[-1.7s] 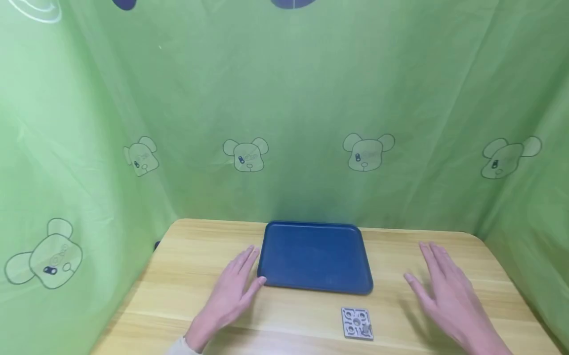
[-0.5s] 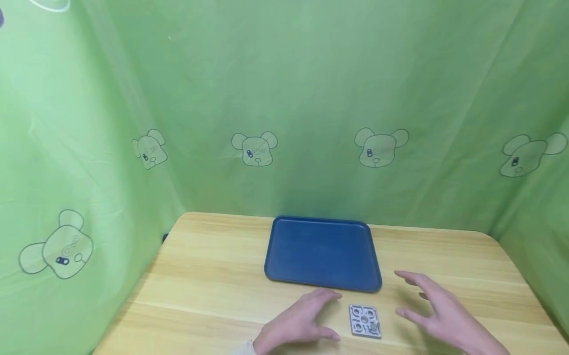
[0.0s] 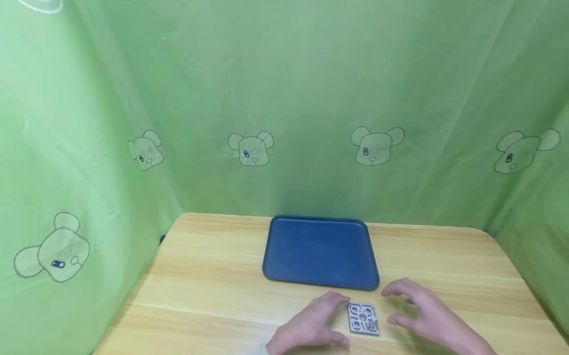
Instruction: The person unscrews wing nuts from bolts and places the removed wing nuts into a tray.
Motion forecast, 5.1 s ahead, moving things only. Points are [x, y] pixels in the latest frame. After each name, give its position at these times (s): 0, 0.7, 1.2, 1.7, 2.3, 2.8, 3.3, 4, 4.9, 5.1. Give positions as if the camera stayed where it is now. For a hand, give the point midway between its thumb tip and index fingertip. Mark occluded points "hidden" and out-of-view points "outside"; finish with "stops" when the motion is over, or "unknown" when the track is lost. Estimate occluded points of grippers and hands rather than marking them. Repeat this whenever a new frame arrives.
square metal plate with bolts: [363, 319] [363, 319] [363, 321] [354, 314] [338, 293] [329, 283] [323, 277] stops
small metal wing nut: [373, 323] [373, 323] [372, 324] [361, 321] [347, 305] [338, 294] [331, 290] [330, 286] stops
left hand: [363, 317] [372, 318] [366, 319] [365, 313] [354, 288] [344, 274] [339, 272] [340, 271] [342, 276] [341, 276]
right hand: [396, 304] [387, 314] [382, 321] [375, 319] [366, 305] [357, 292] [349, 287] [345, 286] stops

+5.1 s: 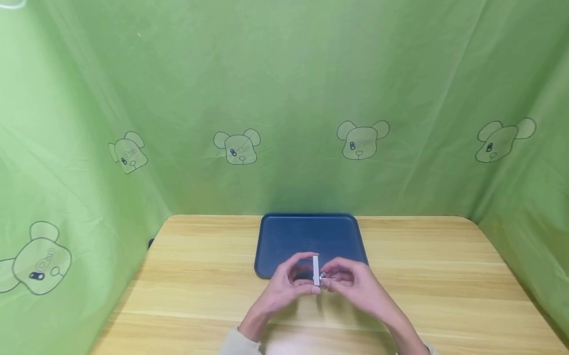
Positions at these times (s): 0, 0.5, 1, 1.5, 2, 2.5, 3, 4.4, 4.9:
square metal plate with bolts: [317, 272] [313, 264] [312, 264] [311, 265] [312, 265] [310, 264] [310, 261] [310, 256] [307, 256]
small metal wing nut: [324, 278] [319, 270] [319, 271] [318, 272] [319, 272] [317, 272] [317, 268] stops
left hand: [332, 270] [328, 264] [327, 264] [326, 265] [327, 265] [324, 263] [324, 260] [325, 257] [322, 256]
right hand: [336, 277] [331, 270] [330, 271] [329, 271] [331, 271] [329, 274] [329, 265] stops

